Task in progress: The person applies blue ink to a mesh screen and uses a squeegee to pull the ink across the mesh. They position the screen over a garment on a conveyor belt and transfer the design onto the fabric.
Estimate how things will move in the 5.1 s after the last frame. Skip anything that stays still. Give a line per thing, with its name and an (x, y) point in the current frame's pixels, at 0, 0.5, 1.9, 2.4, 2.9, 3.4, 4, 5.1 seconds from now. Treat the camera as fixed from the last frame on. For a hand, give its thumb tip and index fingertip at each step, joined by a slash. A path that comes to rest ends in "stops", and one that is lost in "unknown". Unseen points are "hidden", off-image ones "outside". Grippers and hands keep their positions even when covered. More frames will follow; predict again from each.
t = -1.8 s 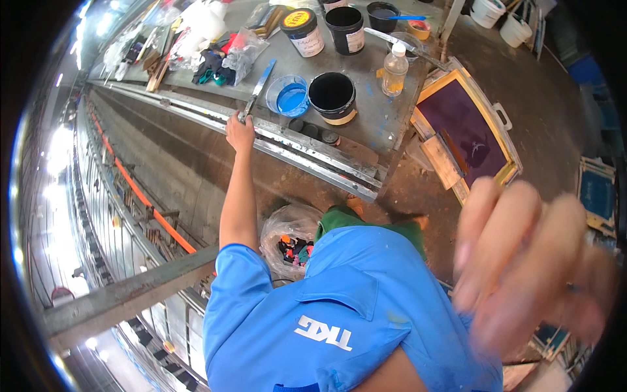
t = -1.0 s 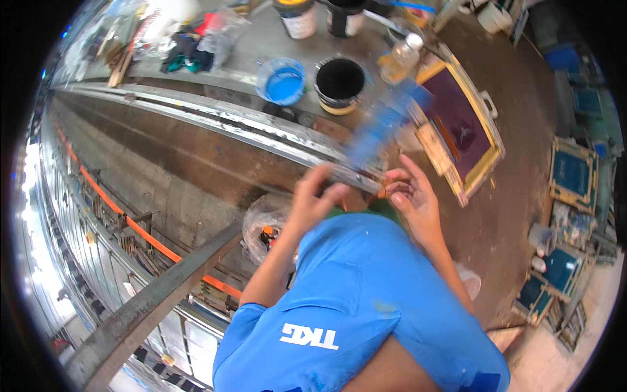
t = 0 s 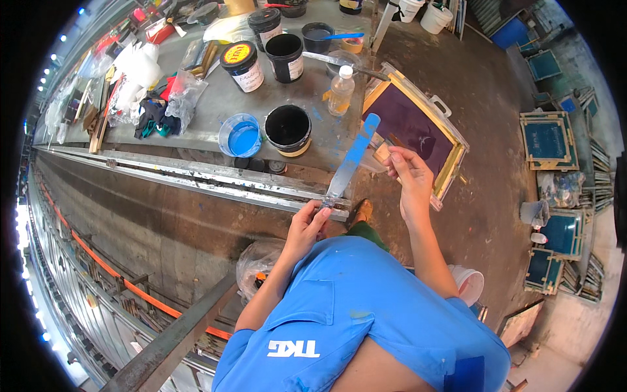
metal spatula coated in blue ink: (341, 180) (343, 183) (347, 178) (339, 182) (351, 193) (343, 187) (351, 190) (349, 200)
left hand: (329, 211)/(330, 212) (330, 215)/(326, 214) (334, 223)/(324, 224) (333, 223)/(323, 224) (335, 230)/(323, 231) (332, 225)/(319, 228) (332, 227)/(325, 223) (333, 234)/(329, 233)
right hand: (396, 155)/(389, 149) (380, 162)/(386, 149) (377, 151)/(383, 150) (365, 189)/(362, 169) (379, 158)/(372, 162) (374, 160)/(377, 149) (375, 165)/(384, 164) (379, 213)/(378, 208)

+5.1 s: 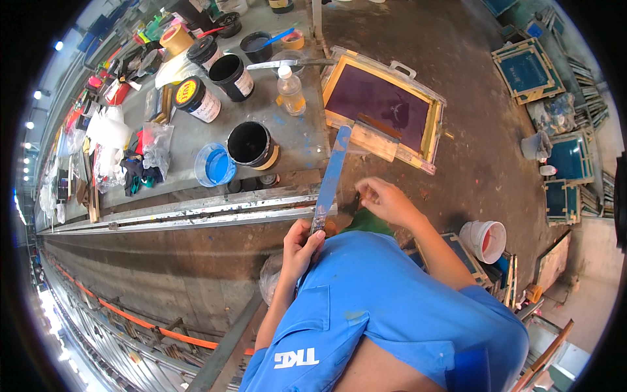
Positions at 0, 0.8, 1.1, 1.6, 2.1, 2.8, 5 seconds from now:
metal spatula coated in blue ink: (327, 193) (332, 190) (334, 193) (320, 195) (321, 200) (330, 212) (292, 198)
left hand: (322, 231)/(319, 231) (326, 231)/(321, 217) (326, 232)/(323, 220) (309, 231)/(322, 225) (307, 230)/(322, 227) (314, 235)/(328, 238) (295, 214)/(282, 189)
right hand: (365, 196)/(363, 192) (347, 162)/(349, 157) (347, 165)/(357, 162) (370, 164)/(375, 162) (355, 182)/(354, 174) (355, 174)/(353, 168) (307, 173)/(298, 170)

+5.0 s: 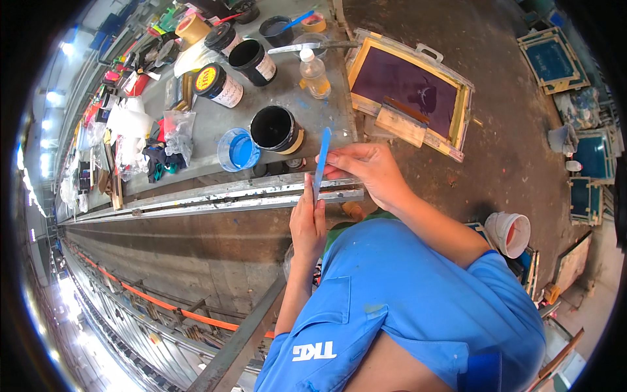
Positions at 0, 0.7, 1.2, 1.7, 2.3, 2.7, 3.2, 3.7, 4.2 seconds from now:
metal spatula coated in blue ink: (317, 183) (337, 203) (320, 198) (328, 191) (338, 194) (340, 193) (331, 191) (344, 192) (343, 192)
left hand: (320, 200)/(307, 174) (337, 221)/(335, 201) (322, 216)/(341, 211) (324, 207)/(338, 191) (338, 215)/(349, 223) (336, 212)/(343, 230) (328, 209)/(338, 226) (343, 215)/(342, 192) (337, 212)/(344, 230)
right hand: (332, 158)/(323, 155) (351, 187)/(350, 184) (369, 191)/(371, 194) (342, 172)/(344, 160) (348, 172)/(350, 166) (350, 176)/(353, 169) (343, 176)/(348, 165) (356, 173)/(357, 165) (354, 175)/(359, 169)

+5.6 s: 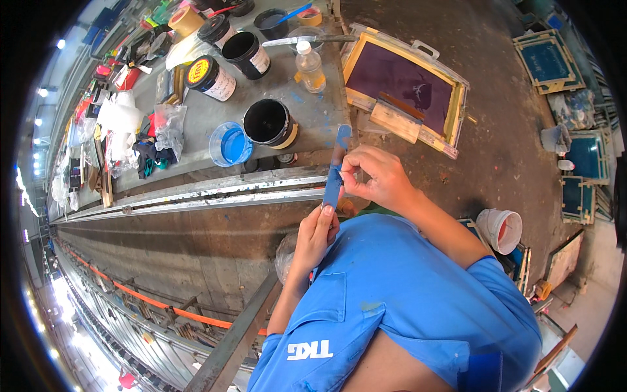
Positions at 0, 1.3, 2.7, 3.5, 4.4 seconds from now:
metal spatula coated in blue ink: (332, 185) (328, 180) (337, 180) (334, 179) (347, 178)
left hand: (327, 207)/(340, 204) (326, 201)/(343, 193) (332, 200)/(348, 196) (332, 198)/(346, 195) (345, 199)/(340, 184)
right hand: (347, 174)/(349, 167) (356, 166)/(354, 155) (353, 154)/(345, 162) (361, 149)/(353, 157) (365, 160)/(366, 169)

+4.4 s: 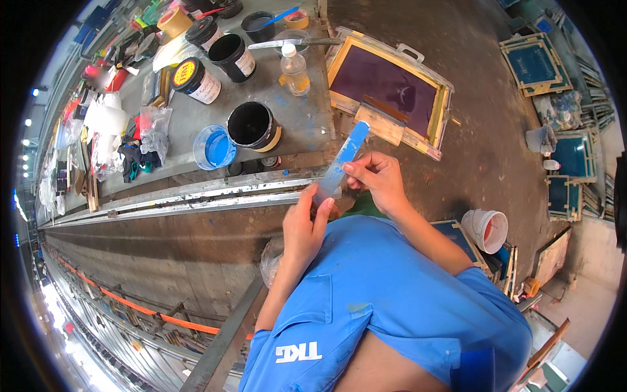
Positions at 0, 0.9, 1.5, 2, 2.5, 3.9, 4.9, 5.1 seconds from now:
metal spatula coated in blue ink: (330, 180) (324, 174) (320, 176) (318, 177) (322, 177) (344, 185) (339, 189) (334, 185)
left hand: (329, 201)/(323, 186) (311, 188)/(336, 198) (308, 192)/(332, 199) (305, 190)/(324, 216) (308, 190)/(338, 202) (332, 201)/(352, 215) (328, 197)/(350, 213) (320, 194)/(344, 211)
right hand: (348, 162)/(349, 171) (334, 148)/(315, 159) (333, 155)/(313, 161) (324, 159)/(308, 158) (331, 151)/(306, 156) (344, 181)/(341, 176) (338, 187)/(343, 176) (329, 193)/(331, 180)

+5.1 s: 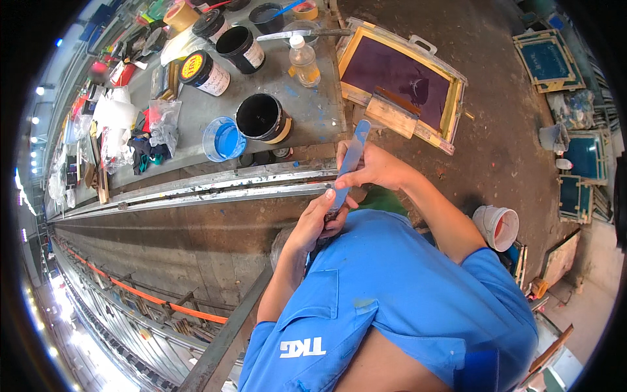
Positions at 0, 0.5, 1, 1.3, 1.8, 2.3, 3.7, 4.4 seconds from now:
metal spatula coated in blue ink: (344, 178) (322, 172) (338, 183) (343, 182) (339, 176) (340, 176) (339, 187) (329, 179)
left hand: (329, 187)/(353, 205) (313, 189)/(334, 200) (340, 200)/(331, 199) (345, 203)/(337, 201) (343, 198)/(336, 198) (344, 201)/(337, 198) (339, 204)/(330, 200) (335, 198)/(332, 198)
right hand: (339, 186)/(341, 173) (361, 161)/(350, 145) (352, 137)/(347, 141) (369, 117)/(352, 149) (372, 129)/(345, 131) (369, 133)/(344, 134) (367, 137)/(364, 146) (368, 178)/(372, 183)

